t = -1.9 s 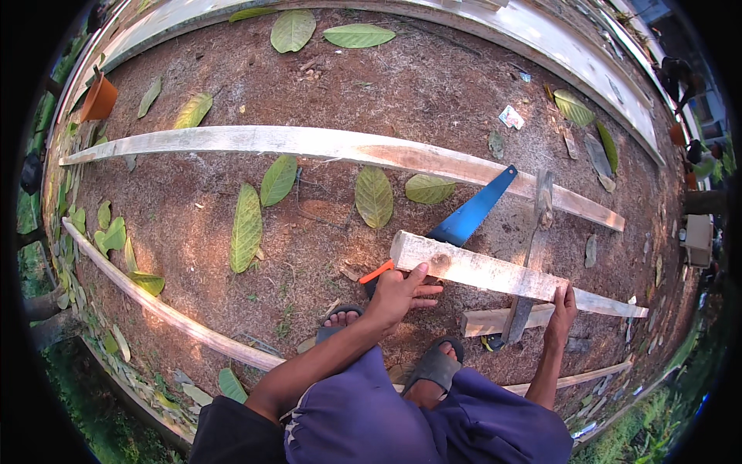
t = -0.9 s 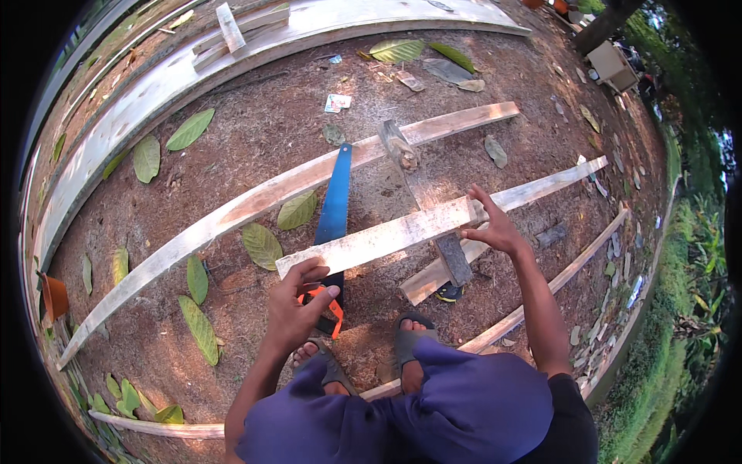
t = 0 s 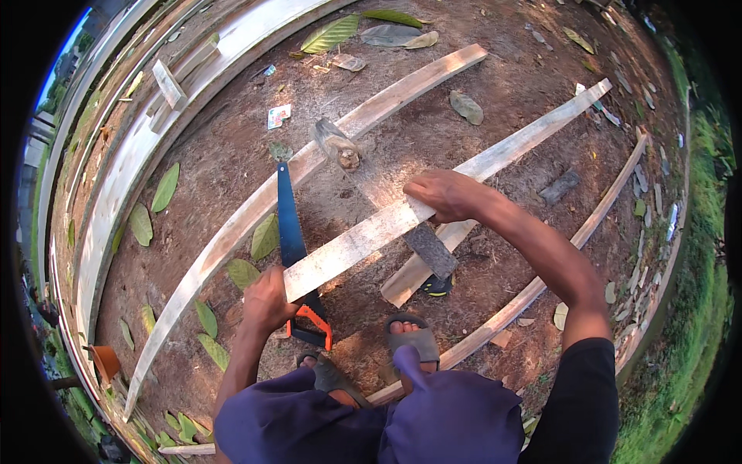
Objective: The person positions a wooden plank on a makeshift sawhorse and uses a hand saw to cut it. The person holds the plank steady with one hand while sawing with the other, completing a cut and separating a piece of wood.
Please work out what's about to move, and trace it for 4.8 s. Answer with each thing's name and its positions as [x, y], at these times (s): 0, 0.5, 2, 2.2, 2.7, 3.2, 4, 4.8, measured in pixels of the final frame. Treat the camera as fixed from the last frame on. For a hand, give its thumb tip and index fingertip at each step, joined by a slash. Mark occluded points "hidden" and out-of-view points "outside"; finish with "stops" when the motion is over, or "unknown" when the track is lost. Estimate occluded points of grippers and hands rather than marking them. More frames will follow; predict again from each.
hand saw with orange handle: [293, 249] [293, 249] [237, 285] [288, 221] [479, 238] [436, 249] [419, 228] [417, 226]
short pale wooden plank: [357, 244] [336, 258] [297, 287] [297, 287] [357, 243] [333, 254] [324, 259] [323, 256]
left hand: [294, 297]/[281, 276] [298, 293]/[287, 274] [125, 366]/[112, 344] [101, 320]/[101, 295] [409, 236]/[388, 190] [402, 228]/[384, 187] [397, 233]/[379, 216] [398, 227]/[381, 211]
right hand: [432, 214]/[421, 196] [441, 217]/[422, 192] [250, 336]/[250, 316] [317, 346]/[313, 272] [500, 308]/[500, 285] [479, 282]/[483, 256] [467, 262]/[469, 240] [456, 254]/[459, 231]

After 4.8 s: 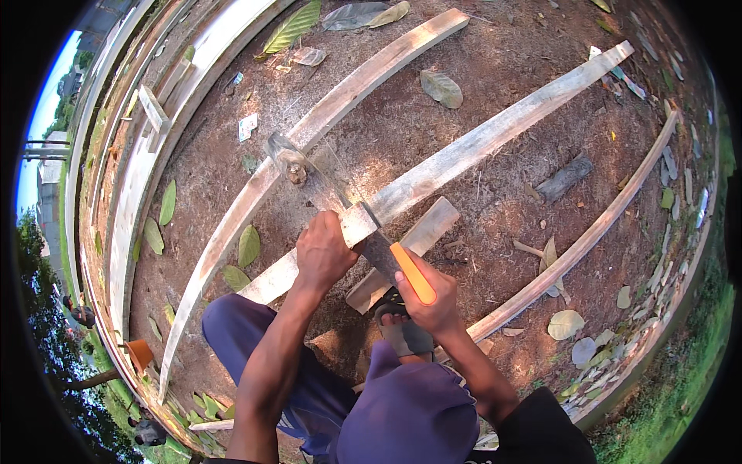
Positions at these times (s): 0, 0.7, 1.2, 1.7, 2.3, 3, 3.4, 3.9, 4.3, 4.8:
hand saw with orange handle: [380, 233] [374, 224] [400, 279] [445, 194] [440, 162] [515, 185] [485, 194] [521, 307] [510, 318] [394, 283]
short pale wooden plank: [290, 268] [292, 270] [290, 273] [291, 267] [194, 355] hidden hidden [217, 345] stops
long pale wooden plank: [429, 175] [429, 175] [429, 175] [429, 175] [429, 175] [347, 197] [269, 271] [336, 236] [327, 248] [316, 212]
left hand: [356, 238]/[334, 225] [348, 244]/[335, 232] [350, 243]/[328, 230] [362, 244]/[327, 226] [236, 285]/[203, 273] [259, 265]/[240, 273] [220, 315]/[207, 320] [267, 297]/[254, 305] [270, 301]/[258, 312] [255, 266]/[240, 279]
right hand: [400, 276]/[407, 250] [400, 277]/[404, 248] [430, 334]/[436, 309] [450, 283]/[461, 253] [474, 250]/[469, 260] [535, 283]/[522, 293] [516, 307]/[502, 315] [520, 380]/[508, 385] [499, 397]/[496, 390] [425, 376]/[434, 343]

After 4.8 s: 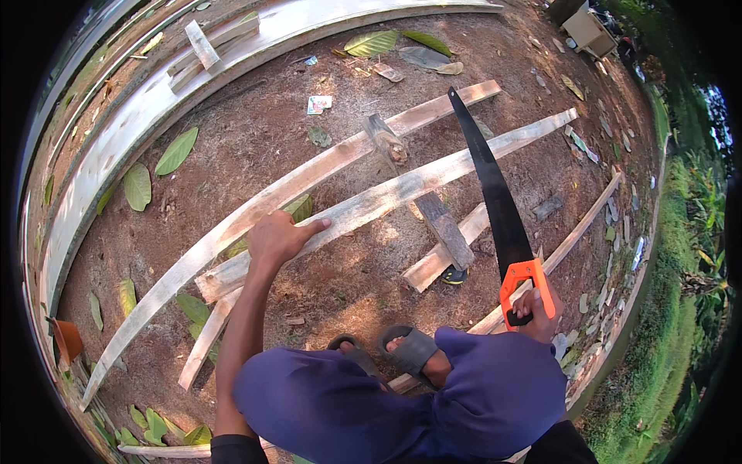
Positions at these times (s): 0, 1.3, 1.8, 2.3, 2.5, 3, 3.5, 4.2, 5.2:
hand saw with orange handle: [506, 226] [427, 234] [414, 199] [410, 203] [406, 192] [428, 244] [406, 190] [421, 221] [421, 230]
long pale wooden plank: [406, 188] [422, 182] [426, 180] [425, 179] [424, 179] [421, 177] [399, 146] stops
left hand: [330, 226]/[289, 244] [391, 197]/[353, 216] [371, 184]/[354, 217] [364, 188]/[353, 214] [363, 188]/[352, 214] [362, 182]/[350, 213] [344, 137]/[330, 149] [334, 150]/[322, 166] [328, 147]/[324, 170]
right hand: [536, 286]/[529, 269] [453, 288]/[456, 265] [427, 232]/[428, 213] [424, 242]/[427, 220] [419, 230]/[421, 210] [452, 298]/[453, 272] [425, 246]/[429, 219] [458, 290]/[456, 262] [447, 282]/[445, 256]

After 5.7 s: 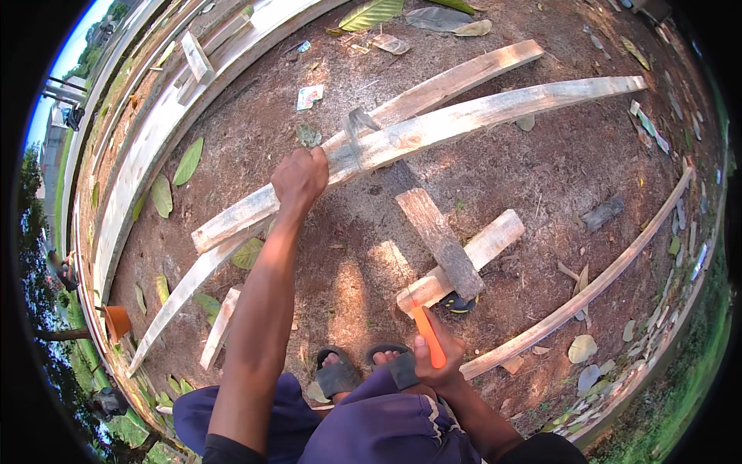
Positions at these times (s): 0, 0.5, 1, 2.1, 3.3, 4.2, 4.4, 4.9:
hand saw with orange handle: [395, 262] [400, 255] [401, 250] [361, 162] [398, 245] [388, 241] [362, 132] [363, 138]
right hand: [411, 307]/[418, 275] [420, 328]/[429, 297] [430, 341]/[437, 309] [374, 220]/[383, 192] [415, 309]/[421, 277] [415, 311]/[419, 282] [376, 197]/[382, 173] [375, 200]/[383, 173]

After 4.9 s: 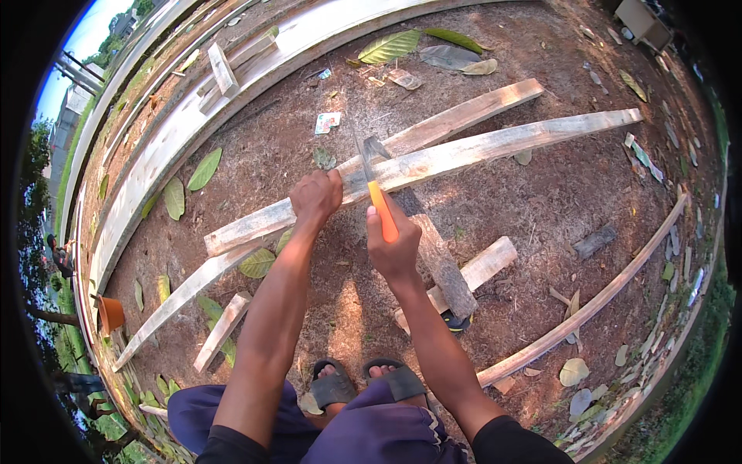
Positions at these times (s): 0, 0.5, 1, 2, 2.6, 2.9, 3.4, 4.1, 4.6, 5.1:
hand saw with orange handle: [368, 172] [365, 160] [363, 156] [362, 172] [374, 225] [370, 179] [410, 280] [402, 289] [408, 290] [422, 302]
long pale wooden plank: [423, 164] [420, 164] [421, 163] [420, 163] [413, 163] [421, 162] [418, 164] [414, 167] [413, 169] [418, 178]
left hand: [333, 173]/[325, 188] [330, 171]/[323, 188] [327, 170]/[323, 188] [322, 172]/[313, 184] [317, 175]/[309, 190] [325, 173]/[315, 186] [323, 172]/[319, 192] [324, 173]/[322, 196] [322, 174]/[323, 198] [330, 188]/[326, 198]
right hand: [376, 227]/[383, 204] [375, 216]/[379, 197] [376, 210]/[381, 191] [368, 228]/[376, 203] [383, 277]/[391, 252] [376, 238]/[384, 213] [428, 358]/[439, 330] [421, 371]/[428, 341] [436, 379]/[441, 350] [448, 399]/[454, 372]

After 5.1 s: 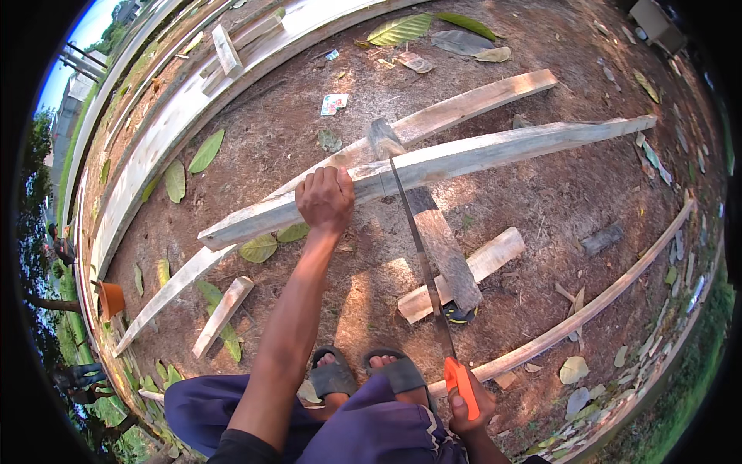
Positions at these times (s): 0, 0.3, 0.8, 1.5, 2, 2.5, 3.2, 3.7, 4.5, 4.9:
hand saw with orange handle: [432, 292] [430, 280] [409, 263] [385, 182] [394, 218] [389, 174] [399, 246] [401, 251] [384, 190] [381, 152]
long pale wooden plank: [435, 162] [437, 161] [431, 153] [436, 146] [432, 142] [439, 141] [422, 135] [425, 143] [427, 134] [438, 129]
left hand: [342, 168]/[337, 178] [342, 165]/[337, 175] [340, 157]/[335, 174] [354, 194]/[337, 164] [346, 188]/[331, 166] [348, 187]/[332, 166] [340, 183]/[328, 165] [343, 185]/[333, 165] [342, 178]/[330, 168] [343, 173]/[334, 169]
right hand: [453, 395]/[461, 367] [450, 382]/[460, 353] [423, 345]/[434, 316] [396, 230]/[406, 207] [402, 283]/[412, 254] [395, 240]/[404, 215] [410, 304]/[421, 274] [407, 300]/[418, 269] [389, 239]/[398, 212] [385, 204]/[394, 180]

